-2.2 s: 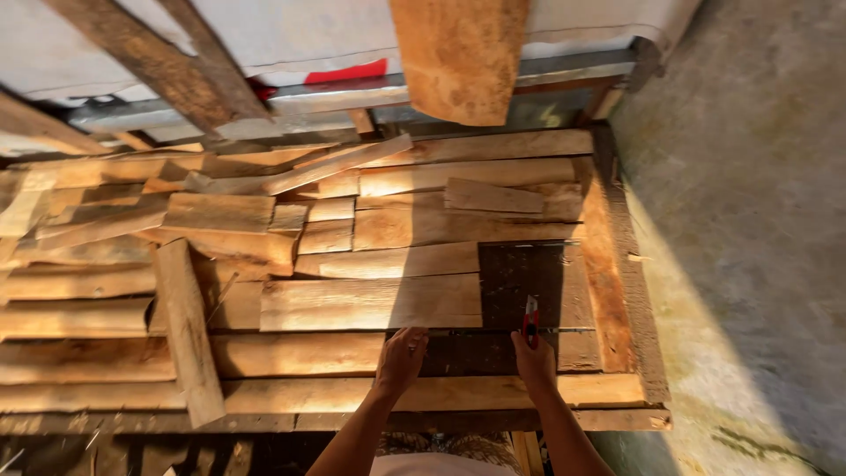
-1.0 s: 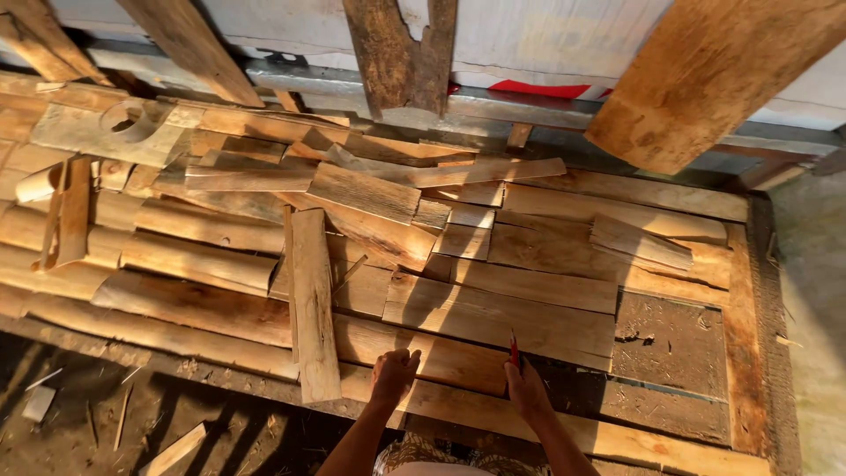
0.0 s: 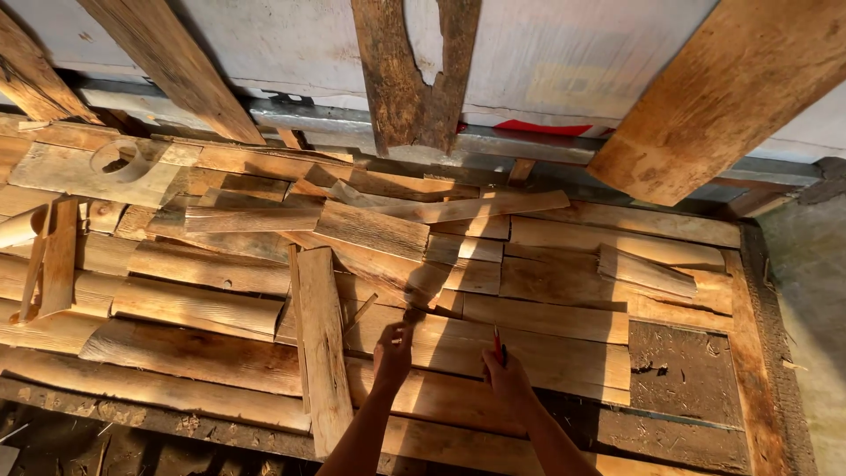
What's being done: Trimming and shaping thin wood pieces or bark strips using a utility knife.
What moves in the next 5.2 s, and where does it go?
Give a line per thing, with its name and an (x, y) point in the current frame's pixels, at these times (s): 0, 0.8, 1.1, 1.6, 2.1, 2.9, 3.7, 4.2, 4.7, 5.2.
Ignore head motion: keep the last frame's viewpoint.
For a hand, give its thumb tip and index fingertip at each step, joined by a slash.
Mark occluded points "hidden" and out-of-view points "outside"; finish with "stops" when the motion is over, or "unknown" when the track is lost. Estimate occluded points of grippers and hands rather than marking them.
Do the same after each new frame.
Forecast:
red utility knife: (498, 346) (462, 284) (469, 289) (503, 315) (614, 390) (674, 429) (658, 427) (660, 425) stops
short rectangular wood veneer piece: (373, 230) (374, 241) (376, 252) (410, 313) (520, 366) (577, 420) (573, 417) (574, 417) (572, 415) (569, 410)
left hand: (412, 327)/(408, 325) (387, 254)/(384, 257) (386, 267)/(390, 268) (414, 300)/(424, 304) (446, 345)/(461, 345) (528, 406)/(526, 401) (524, 412)/(525, 401) (527, 411)/(526, 399) (526, 410)/(525, 396) (528, 402)/(522, 394)
right hand: (485, 351)/(484, 363) (449, 289)/(442, 289) (455, 292)/(448, 292) (492, 309)/(473, 314) (586, 393)/(590, 384) (652, 434)/(653, 430) (646, 435)/(653, 431) (649, 434)/(655, 429) (649, 433)/(655, 429) (651, 428)/(658, 423)

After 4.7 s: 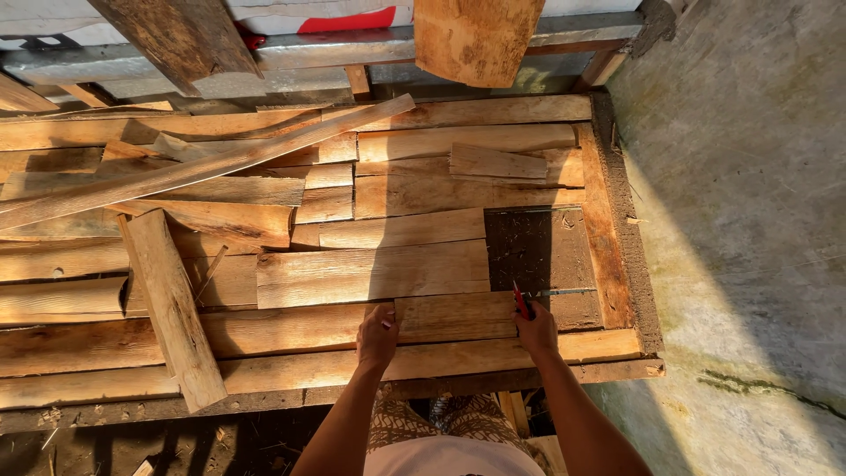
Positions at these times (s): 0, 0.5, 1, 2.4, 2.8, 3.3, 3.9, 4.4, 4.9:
red utility knife: (522, 304) (524, 301) (504, 302) (432, 282) (363, 257) (325, 233) (310, 233) (324, 206) (321, 211)
short rectangular wood veneer piece: (456, 317) (455, 315) (437, 316) stops
wide wood veneer with dark streak: (215, 221) (215, 221) (215, 221) (215, 221) (215, 221) (214, 232) (190, 240) (189, 243) (198, 223)
long pale wood veneer strip: (218, 190) (218, 190) (218, 190) (218, 190) (218, 190) (218, 190) (218, 190) (144, 216) (88, 195)
left hand: (394, 325)/(393, 312) (396, 317)/(391, 311) (403, 312)/(399, 316) (358, 300)/(358, 302) (278, 273)/(276, 270) (244, 252)/(237, 246) (212, 242)/(206, 263) (192, 245)/(196, 265) (186, 243)/(194, 245)
right hand: (512, 313)/(519, 308) (512, 308)/(520, 302) (499, 305)/(507, 306) (424, 294)/(428, 293) (352, 268)/(357, 273) (306, 248)/(316, 243) (296, 243)/(302, 246) (303, 212)/(314, 221) (297, 225)/(311, 222)

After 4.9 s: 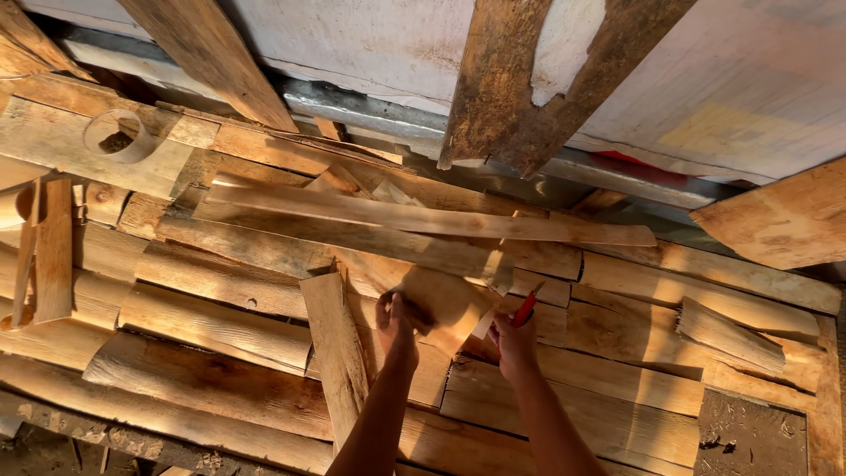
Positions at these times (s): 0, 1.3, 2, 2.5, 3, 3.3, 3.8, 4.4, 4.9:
red utility knife: (525, 309) (529, 343) (503, 294) (515, 288) (533, 292) (560, 314) (598, 379) (640, 423) (645, 435)
wide wood veneer with dark streak: (423, 288) (422, 269) (422, 269) (422, 269) (421, 267) (433, 284) (459, 329) (498, 359) (509, 358)
narrow curled wood veneer strip: hidden (423, 346) (402, 339) (400, 329) (418, 338) (415, 346) stops
long pale wood veneer strip: (357, 241) (391, 206) stops
left hand: (396, 296)/(393, 294) (392, 311)/(400, 304) (384, 328)/(396, 353) (389, 309)/(403, 329) (400, 302)/(382, 315) (365, 299)/(382, 316) (401, 335)/(407, 330) (432, 351)/(437, 344) (471, 359)/(468, 368)
right hand: (495, 312)/(508, 314) (505, 354)/(517, 359) (489, 298)/(496, 306) (498, 290)/(500, 298) (512, 294)/(511, 298) (545, 313)/(546, 325) (579, 379)/(577, 371) (620, 418)/(619, 409) (625, 423)/(624, 414)

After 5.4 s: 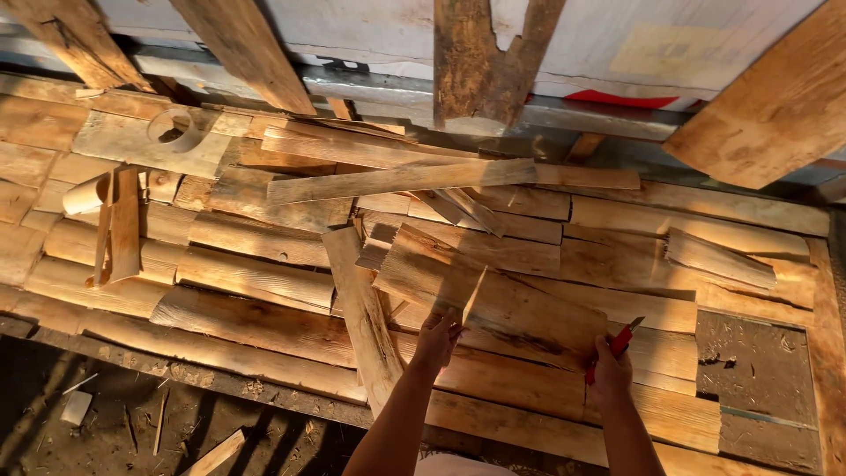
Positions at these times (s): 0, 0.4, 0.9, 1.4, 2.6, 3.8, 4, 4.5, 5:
red utility knife: (620, 342) (578, 305) (540, 291) (465, 246) (330, 187) (508, 287) (532, 305) (668, 387) (763, 422)
wide wood veneer with dark streak: (489, 304) (448, 293) (420, 285) (377, 270) (444, 263) stops
grey weathered wood veneer piece: (271, 205) (271, 205) (271, 205) (271, 205) (254, 196) (402, 260) (430, 270) (554, 355) (633, 396)
left hand: (453, 311)/(454, 308) (411, 305)/(414, 306) (371, 300)/(384, 311) (345, 252)/(351, 253) (332, 232)/(343, 226) (414, 289)/(416, 282) (439, 302)/(442, 296) (454, 301)/(458, 292) (544, 344)/(543, 332)
right hand: (600, 337)/(602, 332) (562, 304)/(561, 301) (523, 289)/(526, 291) (449, 250)/(450, 245) (324, 203)/(318, 194) (489, 289)/(497, 277) (514, 305)/(517, 296) (648, 387)/(649, 376) (736, 411)/(732, 402)

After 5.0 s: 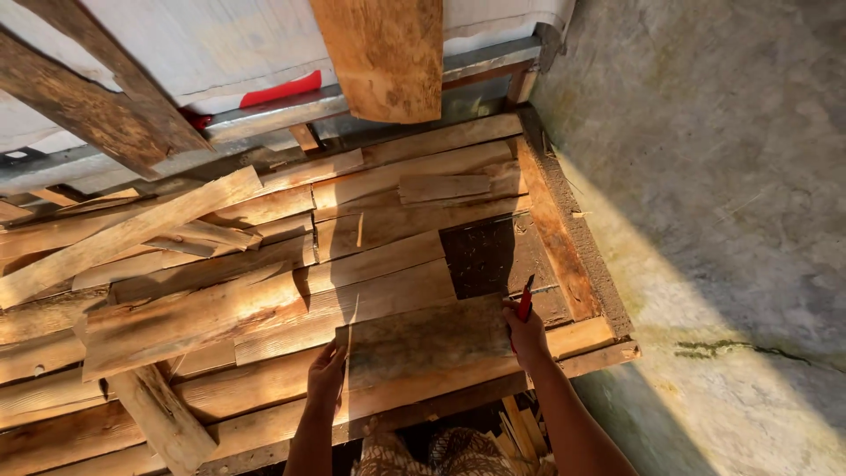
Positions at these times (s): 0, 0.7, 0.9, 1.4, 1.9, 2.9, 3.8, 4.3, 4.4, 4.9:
red utility knife: (525, 304) (530, 304) (524, 300) (535, 280) (551, 299) (551, 295) (498, 293) (496, 277) (505, 283) (489, 299)
grey weathered wood veneer piece: (426, 346) (434, 318) (426, 314) (428, 289) (455, 311) (463, 311) (406, 309) (362, 290) (352, 281) (352, 281)
left hand: (344, 347)/(344, 336) (361, 329)/(358, 316) (352, 322)/(349, 307) (353, 298)/(350, 283) (389, 331)/(374, 315) (384, 334)/(378, 322) (364, 343)/(361, 339) (340, 324)/(333, 318) (337, 318)/(333, 312) (334, 309)/(330, 303)
right hand: (504, 308)/(503, 302) (513, 308)/(514, 304) (504, 306)/(510, 307) (512, 282)/(517, 280) (538, 304)/(539, 303) (535, 301)/(533, 299) (485, 303)/(484, 300) (480, 287)/(476, 283) (489, 289)/(486, 285) (475, 306)/(471, 304)

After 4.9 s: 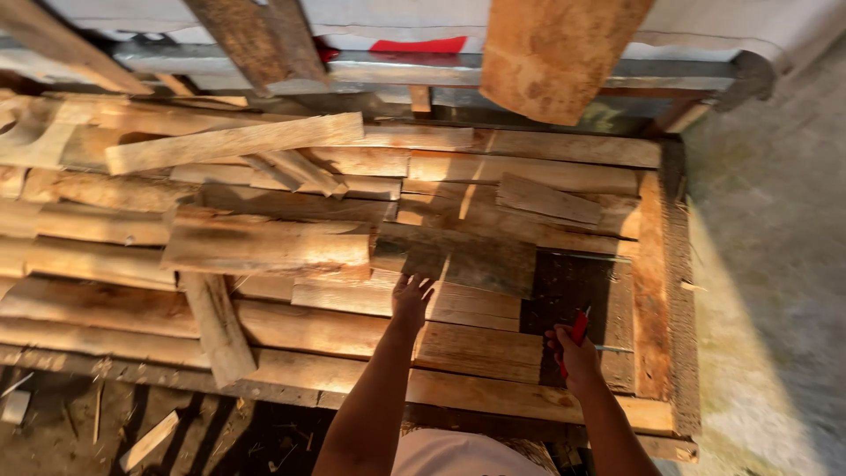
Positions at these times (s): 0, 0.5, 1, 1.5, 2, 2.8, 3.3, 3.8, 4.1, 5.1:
red utility knife: (578, 331) (540, 311) (512, 312) (523, 317) (508, 309) (526, 299) (538, 308) (544, 322) (551, 326) (639, 347)
wide wood veneer with dark streak: (268, 246) (268, 246) (268, 246) (273, 242) (261, 241) (457, 243) (497, 265) (501, 277) (513, 281) (597, 293)
grey weathered wood veneer piece: (455, 260) (455, 260) (455, 260) (455, 260) (455, 260) (455, 260) (455, 260) (455, 260) (455, 260) (429, 251)
left hand: (419, 272)/(417, 264) (377, 299)/(381, 296) (356, 304)/(347, 300) (341, 273)/(337, 273) (331, 277)/(328, 275) (440, 314)/(448, 302) (465, 331)/(472, 326) (484, 312)/(476, 307) (494, 315)/(485, 310) (417, 268)/(420, 267)
right hand: (559, 330)/(555, 326) (525, 319)/(520, 317) (497, 320)/(493, 322) (508, 325)/(504, 325) (494, 319)/(491, 319) (514, 304)/(506, 296) (513, 318)/(518, 314) (522, 336)/(519, 324) (531, 339)/(531, 326) (629, 351)/(627, 342)

